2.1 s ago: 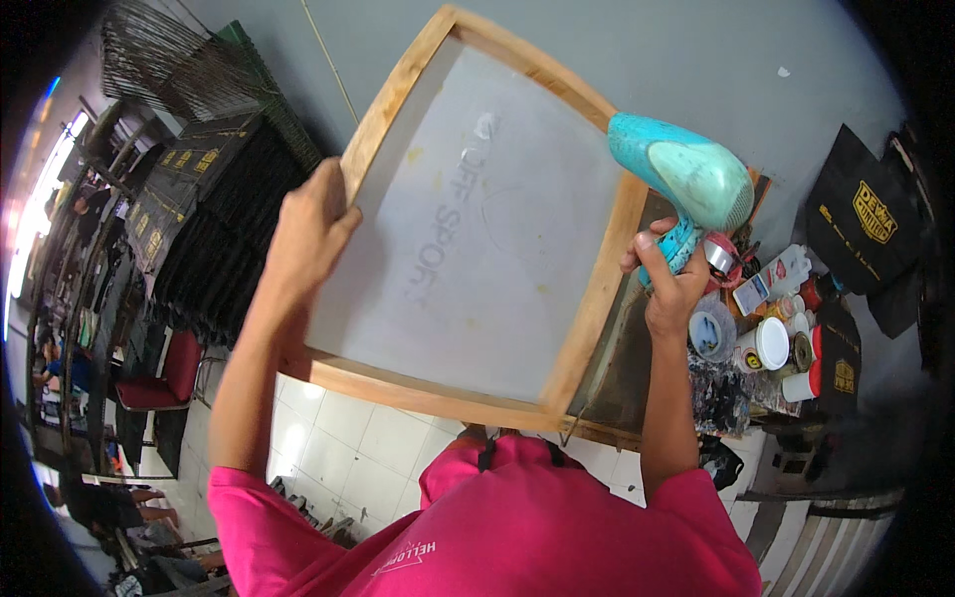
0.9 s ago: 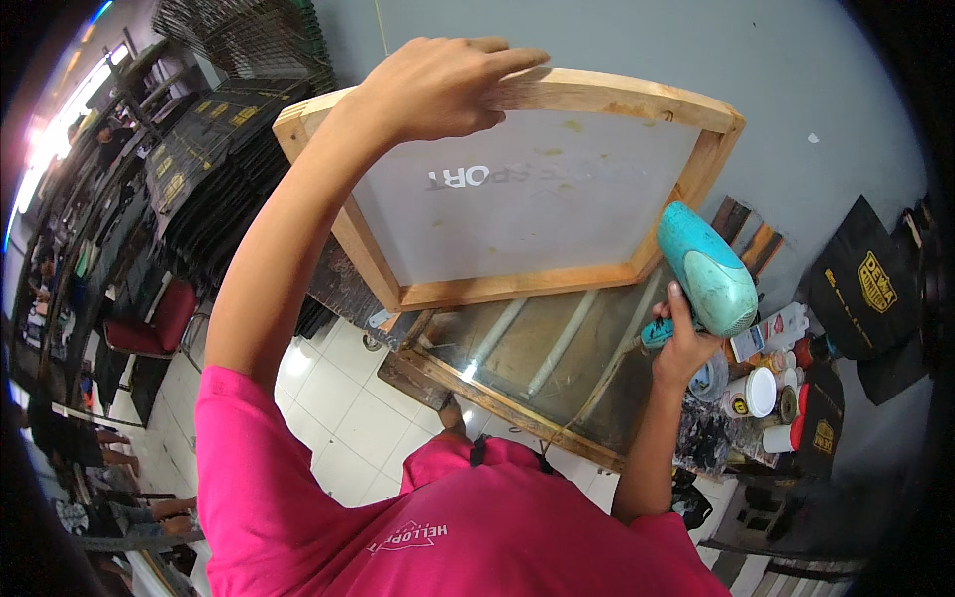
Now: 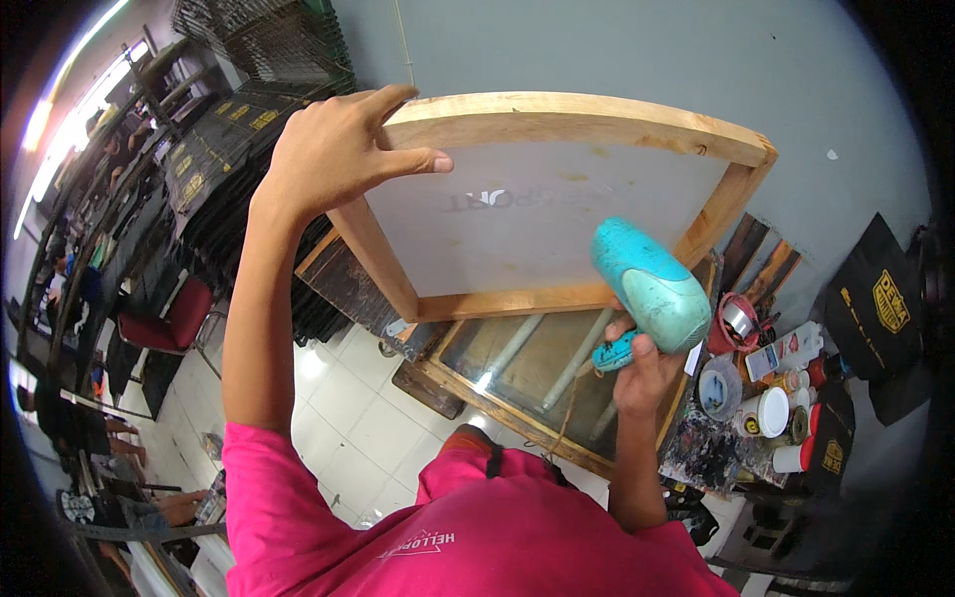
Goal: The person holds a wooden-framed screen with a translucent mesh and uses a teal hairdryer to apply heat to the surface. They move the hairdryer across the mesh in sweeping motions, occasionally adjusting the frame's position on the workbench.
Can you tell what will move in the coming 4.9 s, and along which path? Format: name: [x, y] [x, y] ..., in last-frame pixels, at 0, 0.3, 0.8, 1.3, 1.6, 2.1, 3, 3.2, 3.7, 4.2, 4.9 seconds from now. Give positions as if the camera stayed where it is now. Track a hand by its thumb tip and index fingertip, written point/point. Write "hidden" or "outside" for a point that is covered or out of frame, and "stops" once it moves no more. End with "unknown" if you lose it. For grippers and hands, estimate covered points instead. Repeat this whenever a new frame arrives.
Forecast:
teal hairdryer: [648, 291] [565, 275] [694, 266] [673, 289] [629, 299] [578, 301] [623, 328] [630, 323] [634, 328] [623, 324] [617, 324]
left hand: [437, 173]/[404, 100] [415, 145]/[412, 102] [419, 127]/[414, 88] [414, 122]/[411, 78] [413, 121]/[411, 76] [413, 122]/[407, 79] [414, 129]/[414, 87] [419, 124]/[422, 85] [417, 123]/[418, 83] [417, 120]/[418, 81] [424, 115]/[422, 80]
right hand: [632, 335]/[654, 287] [536, 322]/[587, 267] [657, 285]/[686, 267] [649, 306]/[682, 287] [608, 318]/[639, 294] [559, 328]/[594, 292] [604, 356]/[626, 323] [611, 355]/[636, 320] [680, 356]/[644, 321] [671, 345]/[634, 315] [663, 346]/[630, 318]

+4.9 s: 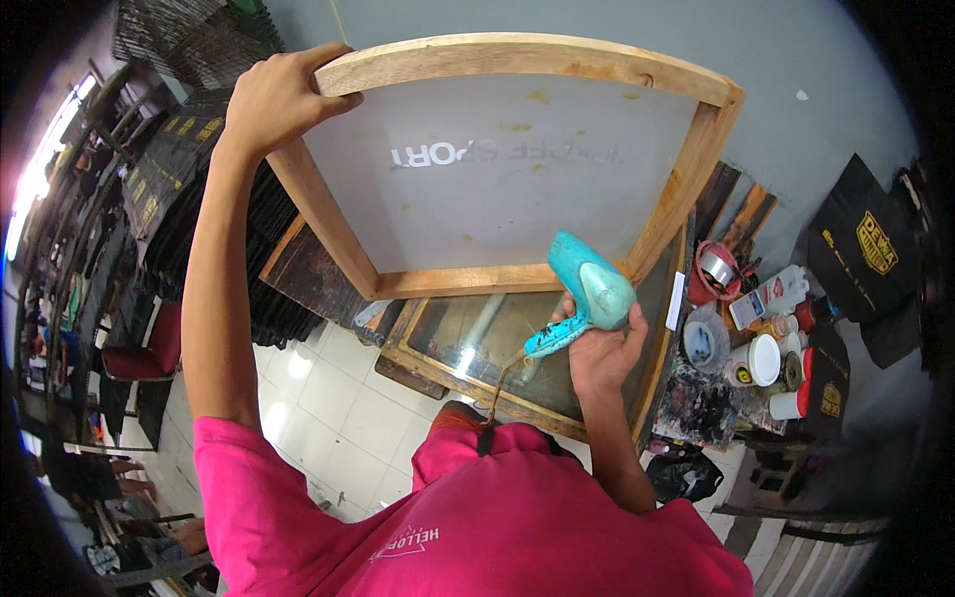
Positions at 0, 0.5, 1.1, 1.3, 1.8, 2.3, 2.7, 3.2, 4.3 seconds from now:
right hand: [640, 305]/[601, 278] [644, 302]/[603, 278] [641, 304]/[607, 282] [640, 304]/[604, 283] [635, 303]/[594, 283] [637, 306]/[596, 285] [637, 305]/[595, 285] [629, 302]/[589, 284] [631, 283]/[587, 261]

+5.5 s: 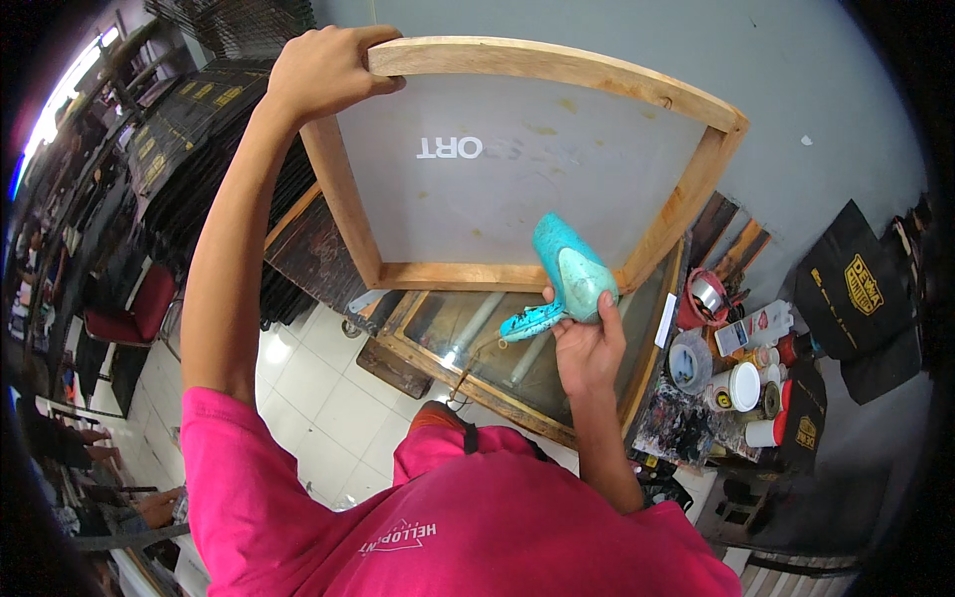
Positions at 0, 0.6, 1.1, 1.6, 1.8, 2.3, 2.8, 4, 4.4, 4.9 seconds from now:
teal hairdryer: [570, 273] [556, 275] [549, 271] [551, 274] [556, 271] [610, 257] [668, 244] [556, 200] [664, 191] [670, 259]
left hand: [388, 83]/[389, 46] [390, 82]/[387, 45] [395, 85]/[395, 45] [392, 86]/[392, 45] [392, 87]/[391, 49] [390, 84]/[392, 48] [388, 85]/[388, 49] [420, 91]/[384, 50] stops
right hand: [612, 291]/[587, 269] [587, 298]/[569, 272] [579, 295]/[562, 267] [585, 299]/[566, 270] [590, 295]/[570, 268] [650, 282]/[631, 255] [707, 272]/[683, 241] [605, 225]/[578, 193] [708, 225]/[685, 190] [702, 274]/[683, 255]

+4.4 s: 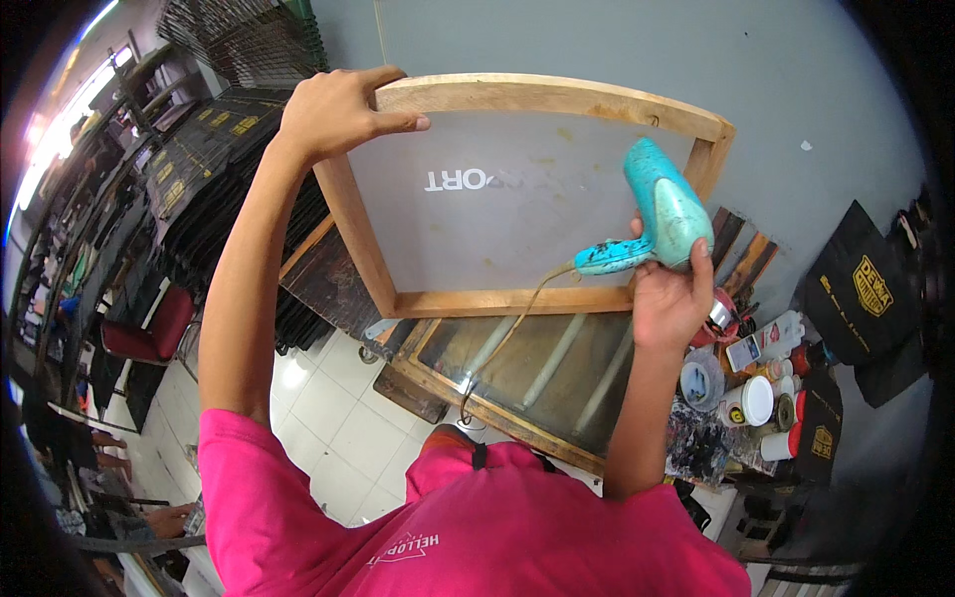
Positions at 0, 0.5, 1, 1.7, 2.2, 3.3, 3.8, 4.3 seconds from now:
teal hairdryer: [662, 212] [674, 278] [629, 307] [584, 308] [553, 307] [546, 310] [543, 308] [549, 301]
right hand: [706, 242]/[684, 210] [706, 291]/[687, 273] [660, 317]/[643, 303] [616, 314]/[595, 300] [587, 312]/[564, 299] [580, 314]/[556, 302] [577, 312]/[554, 301] [583, 306]/[558, 293]

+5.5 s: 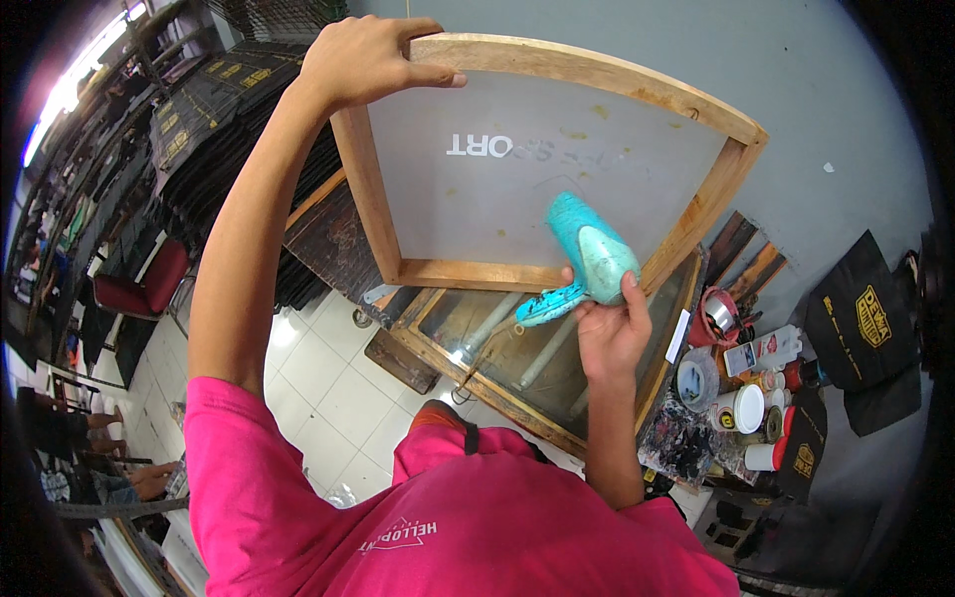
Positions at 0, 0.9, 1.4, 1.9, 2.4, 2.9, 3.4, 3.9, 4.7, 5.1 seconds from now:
teal hairdryer: [588, 254] [559, 273] [561, 288] [564, 287] [570, 266] [581, 255] [576, 256] [580, 255] [573, 296] [599, 295]
right hand: [634, 274]/[607, 249] [594, 286]/[570, 268] [595, 294]/[570, 282] [598, 295]/[573, 282] [610, 280]/[584, 260] [622, 275]/[597, 251] [620, 270]/[592, 251] [620, 273]/[595, 250] [605, 304]/[582, 291] [630, 310]/[607, 294]

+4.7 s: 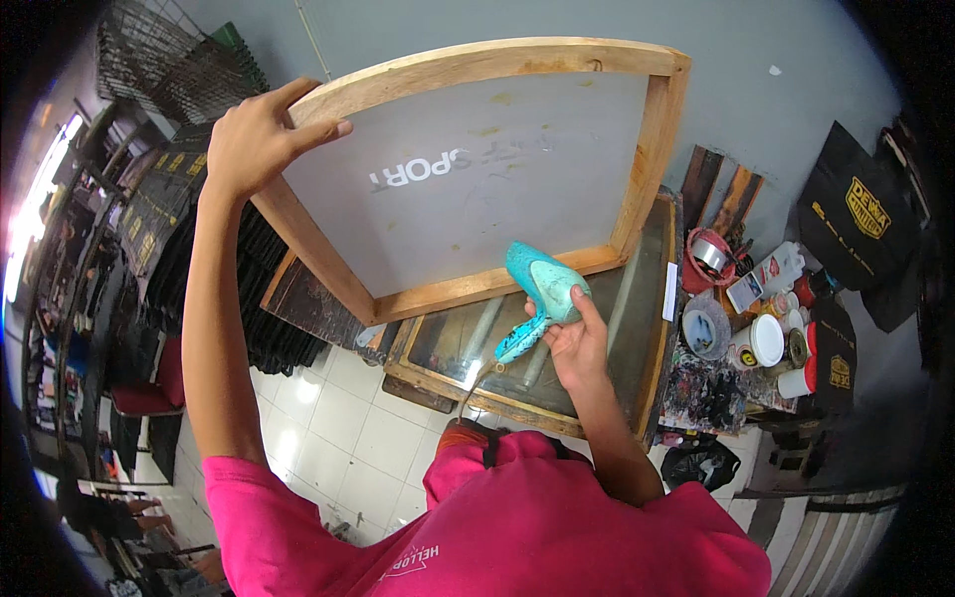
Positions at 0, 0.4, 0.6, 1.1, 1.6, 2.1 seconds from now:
wooden-framed mesh screen: [475, 179] [472, 178] [474, 179] [463, 182] [447, 181] [453, 180]
teal hairdryer: [545, 288] [570, 279] [557, 282] [522, 271] [566, 235] [527, 206]
right hand: [577, 288]/[553, 279] [605, 285]/[580, 275] [589, 286]/[565, 275] [562, 273]/[535, 261] [619, 245]/[588, 222] [582, 229]/[552, 200]

